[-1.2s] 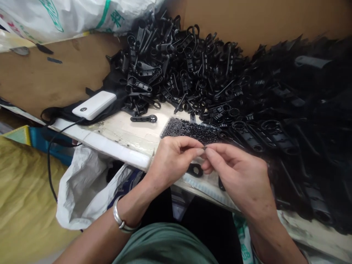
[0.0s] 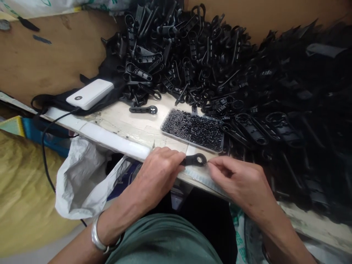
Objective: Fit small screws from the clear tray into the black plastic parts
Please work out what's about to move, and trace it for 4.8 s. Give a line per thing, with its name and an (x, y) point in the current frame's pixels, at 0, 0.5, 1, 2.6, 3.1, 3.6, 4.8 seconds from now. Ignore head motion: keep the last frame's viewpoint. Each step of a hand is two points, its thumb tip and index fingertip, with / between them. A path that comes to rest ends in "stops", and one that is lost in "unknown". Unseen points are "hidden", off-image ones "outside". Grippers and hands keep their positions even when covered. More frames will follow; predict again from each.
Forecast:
black plastic part with ring end: (191, 160) (189, 160) (187, 160) (185, 159) (186, 159) (187, 160) (207, 157)
left hand: (182, 167)/(185, 164) (182, 166)/(183, 164) (182, 167)/(183, 164) (184, 172)/(191, 169) (184, 174)/(188, 170) (182, 175)/(187, 171) (189, 170)/(206, 158)
right hand: (213, 165)/(210, 170) (204, 163)/(203, 167) (202, 166)/(203, 175) unknown

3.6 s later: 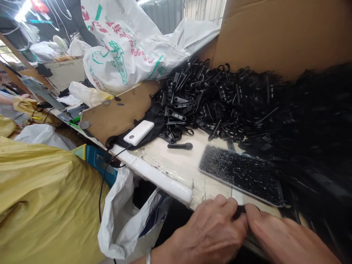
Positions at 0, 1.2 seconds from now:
black plastic part with ring end: (240, 210) (268, 215)
left hand: (236, 230)/(241, 225) (248, 229)/(272, 218)
right hand: (248, 223)/(246, 229) (291, 214)/(264, 196)

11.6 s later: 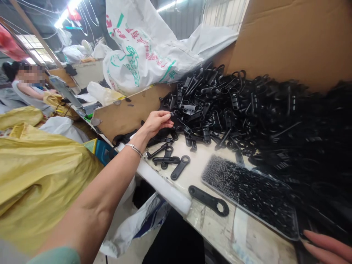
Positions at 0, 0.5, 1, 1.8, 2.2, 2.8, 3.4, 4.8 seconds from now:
black plastic part with ring end: (173, 117) (190, 126) (182, 117) (223, 177) (228, 189) (226, 192) (231, 191) (183, 177)
left hand: (173, 116)/(171, 116) (191, 124)/(189, 123) (178, 125)/(177, 121) (244, 187)/(244, 173) (248, 198)/(246, 176) (237, 203)/(238, 177) (246, 210)/(252, 176) (216, 135)/(216, 134)

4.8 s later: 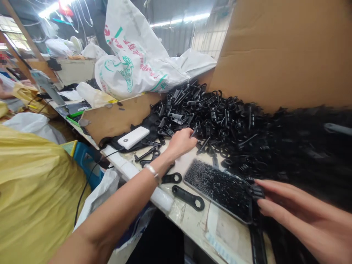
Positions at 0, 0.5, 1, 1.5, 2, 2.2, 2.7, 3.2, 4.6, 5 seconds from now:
black plastic part with ring end: (194, 134) (212, 175) (204, 179) (152, 152) (159, 157) (165, 158) (157, 162) stops
black plastic part with ring end: hidden hidden hidden hidden hidden hidden hidden hidden (176, 202) (201, 249)
left hand: (197, 141)/(197, 141) (220, 191)/(225, 165) (214, 193)/(222, 172) (160, 152)/(161, 150) (160, 163)/(162, 152) (164, 162)/(167, 155) (160, 154)/(161, 155) unknown

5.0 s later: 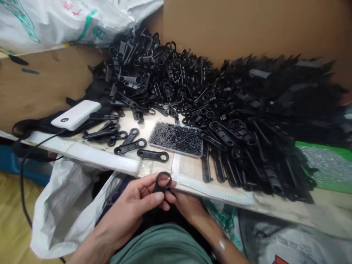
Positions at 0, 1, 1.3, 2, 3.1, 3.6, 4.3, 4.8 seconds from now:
black plastic part with ring end: (161, 188) (174, 175) (172, 173) (172, 171) (159, 159) (111, 133) (105, 144) (105, 144)
black plastic part with ring end: hidden hidden hidden hidden hidden (147, 111) (148, 121) (165, 153)
left hand: (167, 193)/(172, 182) (183, 186)/(189, 162) (182, 185)/(188, 161) (172, 186)/(187, 165) (159, 168)/(171, 154) (119, 136)/(123, 138) (143, 124)/(148, 119) (165, 150)/(173, 145)

